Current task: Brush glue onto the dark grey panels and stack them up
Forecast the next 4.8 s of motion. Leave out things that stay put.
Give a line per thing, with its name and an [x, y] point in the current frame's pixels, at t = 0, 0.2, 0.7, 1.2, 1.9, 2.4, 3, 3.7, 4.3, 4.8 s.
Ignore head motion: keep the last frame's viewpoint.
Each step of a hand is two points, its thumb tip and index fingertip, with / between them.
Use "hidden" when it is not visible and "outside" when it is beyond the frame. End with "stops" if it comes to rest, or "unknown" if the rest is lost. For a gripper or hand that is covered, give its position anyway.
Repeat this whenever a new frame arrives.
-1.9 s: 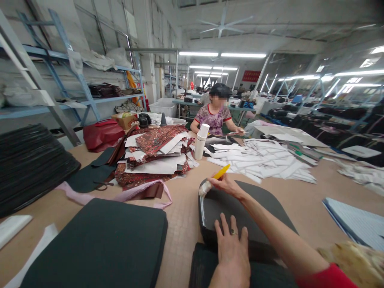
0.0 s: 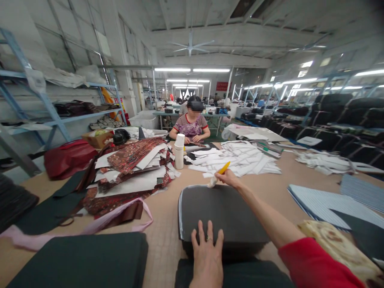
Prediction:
yellow-handled glue brush: [220, 173] [244, 177] [252, 179] [264, 184] [276, 207] [332, 274] [213, 240] [261, 242] [380, 262] [375, 278]
left hand: [225, 264]/[222, 233] [226, 260]/[222, 232] [218, 266]/[221, 231] [214, 266]/[221, 230] [210, 263]/[222, 230] [212, 260]/[222, 229] [172, 232]/[183, 209] [173, 235]/[184, 213] [204, 244]/[210, 218] [196, 233]/[208, 230]
right hand: [214, 173]/[216, 176] [237, 175]/[240, 179] [245, 176]/[247, 181] [256, 180]/[256, 188] [270, 203]/[267, 206] [309, 258]/[302, 249] [205, 239]/[204, 235] [251, 241]/[249, 240] [356, 251]/[339, 240] [343, 270]/[330, 252]

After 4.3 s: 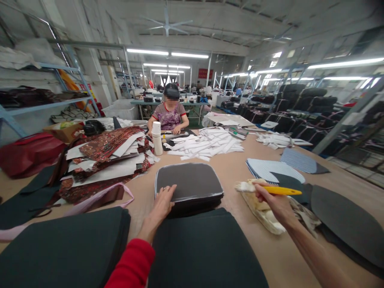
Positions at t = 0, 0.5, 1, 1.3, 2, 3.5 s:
yellow-handled glue brush: [267, 190] [264, 199] [253, 178] [269, 200] outside [282, 244]
dark grey panel: [188, 182] [187, 180] [194, 178] [209, 220] [238, 189] [208, 255]
left hand: [172, 204]/[177, 187] [165, 197]/[174, 194] [145, 187]/[152, 186] [146, 201]/[152, 198] [153, 259]/[151, 235] outside/[139, 257]
right hand: [256, 186]/[253, 184] [249, 198]/[248, 192] [234, 188]/[240, 169] [249, 207]/[252, 190] [336, 261]/[351, 239] [265, 254]/[261, 226]

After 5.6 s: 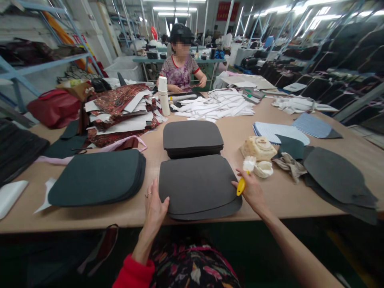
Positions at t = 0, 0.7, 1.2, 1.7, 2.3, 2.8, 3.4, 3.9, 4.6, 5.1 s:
yellow-handled glue brush: [244, 178] [248, 195] [239, 192] [242, 185] [243, 182] [243, 184] [242, 185] [235, 172] [225, 179] [225, 180]
dark grey panel: [198, 185] [199, 191] [193, 179] [198, 169] [207, 168] [206, 168] [199, 171] [194, 187] [193, 192] [185, 183]
left hand: [166, 196]/[157, 178] [166, 195]/[173, 192] [217, 167]/[221, 162] [218, 159]/[221, 161] [219, 159]/[221, 160] [220, 159]/[222, 160] [217, 159]/[220, 161] [217, 166]/[222, 152] [163, 181]/[163, 173] [163, 181]/[164, 176]
right hand: [234, 179]/[235, 170] [240, 193]/[239, 187] [232, 191]/[230, 185] [236, 188]/[232, 182] [237, 186]/[234, 181] [237, 188]/[234, 182] [235, 188]/[232, 182] [225, 173]/[224, 166] [215, 183]/[216, 178] unknown

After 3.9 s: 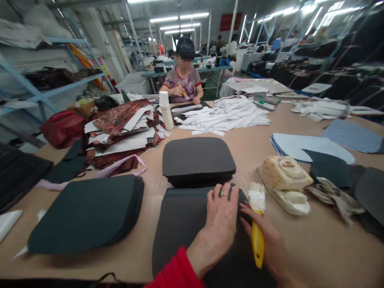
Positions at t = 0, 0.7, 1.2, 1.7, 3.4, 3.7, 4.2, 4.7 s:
yellow-handled glue brush: [257, 222] [243, 223] [243, 224] [243, 225] hidden [237, 222] [201, 223] [243, 221]
dark grey panel: [198, 244] [186, 241] [165, 227] [191, 234] [161, 227] [185, 238] [179, 242] [186, 251]
left hand: [231, 210]/[237, 189] [160, 225]/[161, 212] [159, 223]/[161, 215] [163, 213]/[167, 201] [155, 222]/[161, 208] [157, 223]/[166, 206] [163, 219]/[168, 209] [166, 220]/[171, 205]
right hand: [243, 221]/[241, 210] [229, 226]/[229, 217] unknown

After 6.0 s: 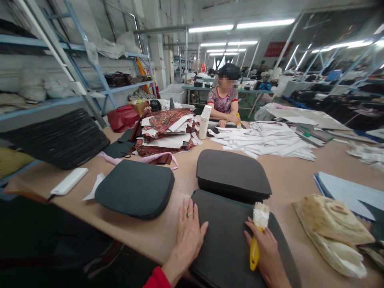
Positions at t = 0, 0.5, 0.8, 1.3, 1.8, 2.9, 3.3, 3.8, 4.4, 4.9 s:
yellow-handled glue brush: [258, 234] [224, 214] [205, 203] [175, 186] [191, 180] [348, 269] [281, 185] [212, 159] [209, 153] [213, 137]
dark grey panel: [237, 244] [189, 217] [189, 217] [189, 217] [189, 217] hidden hidden hidden hidden hidden
dark green fabric panel: [133, 186] [133, 188] [132, 188] [135, 191] [165, 205] [234, 241] [235, 215] stops
left hand: [209, 223]/[200, 205] [158, 199]/[157, 191] [149, 191]/[153, 197] [160, 196]/[166, 193] [152, 227]/[165, 221] [189, 230]/[187, 213] [243, 211]/[236, 190] [230, 188]/[227, 177] [225, 182]/[228, 176] [225, 184]/[228, 176]

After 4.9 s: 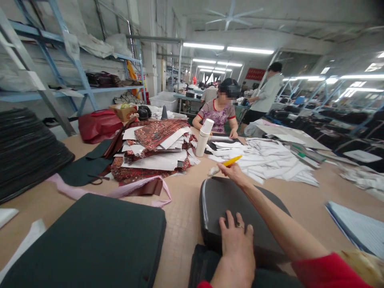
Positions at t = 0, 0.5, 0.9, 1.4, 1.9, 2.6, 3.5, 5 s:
yellow-handled glue brush: [226, 165] [241, 164] [248, 168] [237, 167] [303, 182] [303, 185] [356, 253] [307, 256]
left hand: [252, 248]/[251, 228] [251, 248]/[252, 227] [253, 242]/[252, 226] [249, 239]/[252, 225] [247, 238]/[253, 224] [243, 237]/[252, 224] [244, 234]/[253, 224] [206, 211]/[215, 197]
right hand: [217, 164]/[218, 169] [231, 164]/[231, 165] [241, 168]/[240, 169] [231, 166]/[232, 169] [288, 177]/[289, 183] [293, 183]/[291, 186] [339, 242]/[330, 238] [293, 251]/[286, 250]

